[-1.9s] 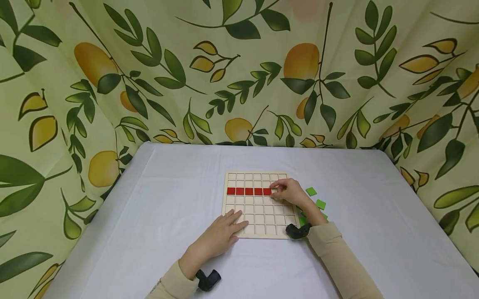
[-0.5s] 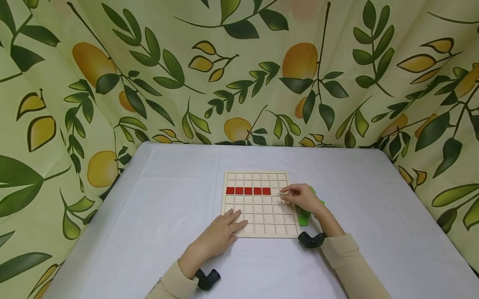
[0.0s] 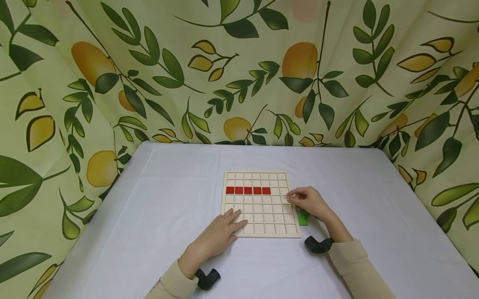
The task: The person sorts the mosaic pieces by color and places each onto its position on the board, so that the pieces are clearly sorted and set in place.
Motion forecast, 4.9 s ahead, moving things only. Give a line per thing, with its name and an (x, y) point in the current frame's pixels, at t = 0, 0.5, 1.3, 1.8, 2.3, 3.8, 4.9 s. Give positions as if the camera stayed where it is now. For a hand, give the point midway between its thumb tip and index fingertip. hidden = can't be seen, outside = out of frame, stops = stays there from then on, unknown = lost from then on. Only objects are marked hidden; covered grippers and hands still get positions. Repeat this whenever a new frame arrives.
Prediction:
right hand: (290, 199) (299, 203) (312, 208) (315, 210) (316, 211) (320, 208) (317, 205)

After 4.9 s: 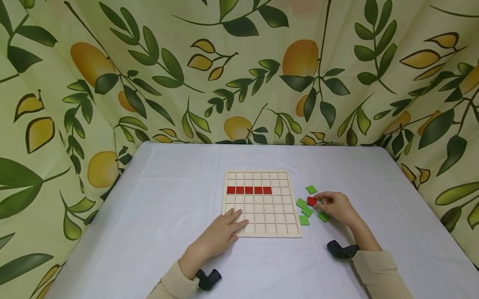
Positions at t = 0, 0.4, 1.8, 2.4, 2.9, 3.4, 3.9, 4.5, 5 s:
red square mosaic tile: (311, 201) (308, 199) (297, 194) (293, 193) (289, 192) (284, 192) (281, 191) (278, 190) (276, 190)
right hand: (319, 205) (315, 202) (304, 196) (299, 195) (295, 194) (290, 193) (286, 192) (283, 192) (282, 192)

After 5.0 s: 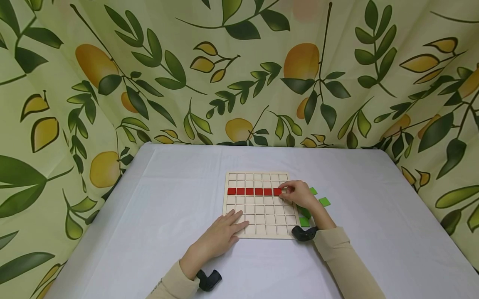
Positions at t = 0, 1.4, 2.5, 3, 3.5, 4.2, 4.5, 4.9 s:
right hand: (283, 193) (282, 193) (288, 196) (295, 198) (302, 202) (310, 206) (314, 209) (320, 212)

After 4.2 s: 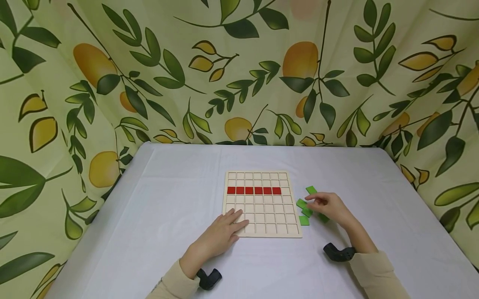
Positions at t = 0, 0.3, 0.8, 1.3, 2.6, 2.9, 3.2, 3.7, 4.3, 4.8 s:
green square mosaic tile: (323, 218) (323, 218) (323, 218) (323, 218) (323, 217) (323, 216) (322, 216) (322, 214) (320, 211) (317, 208)
right hand: (310, 204) (314, 207) (320, 211) (325, 214) (329, 219) (329, 220) (329, 220) (329, 218) (326, 214) (323, 211)

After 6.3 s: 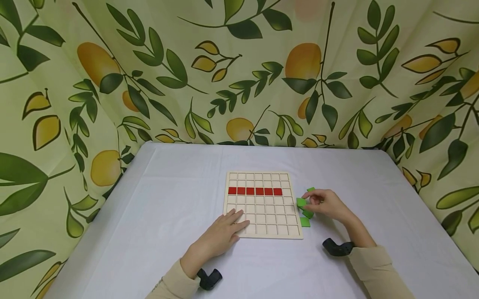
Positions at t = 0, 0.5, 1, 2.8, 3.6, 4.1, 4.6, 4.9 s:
green square mosaic tile: (302, 203) (293, 203) (286, 202) (264, 199) (252, 200) (245, 200) (240, 200) (236, 200)
right hand: (307, 206) (300, 207) (291, 206) (269, 202) (256, 202) (248, 203) (242, 203) (239, 203)

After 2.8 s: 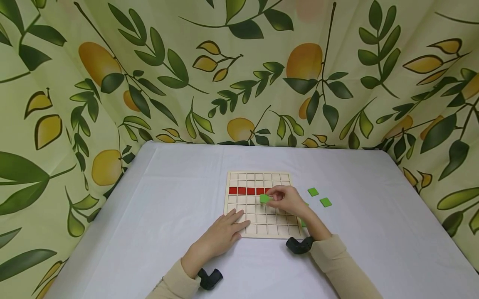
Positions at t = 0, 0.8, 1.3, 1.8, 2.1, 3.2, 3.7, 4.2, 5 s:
green square mosaic tile: (265, 199) (253, 200) (246, 200) (241, 200) (237, 200) (232, 199) stops
right hand: (269, 202) (256, 202) (249, 203) (243, 203) (240, 203) (235, 202) (235, 201) (235, 201) (241, 203)

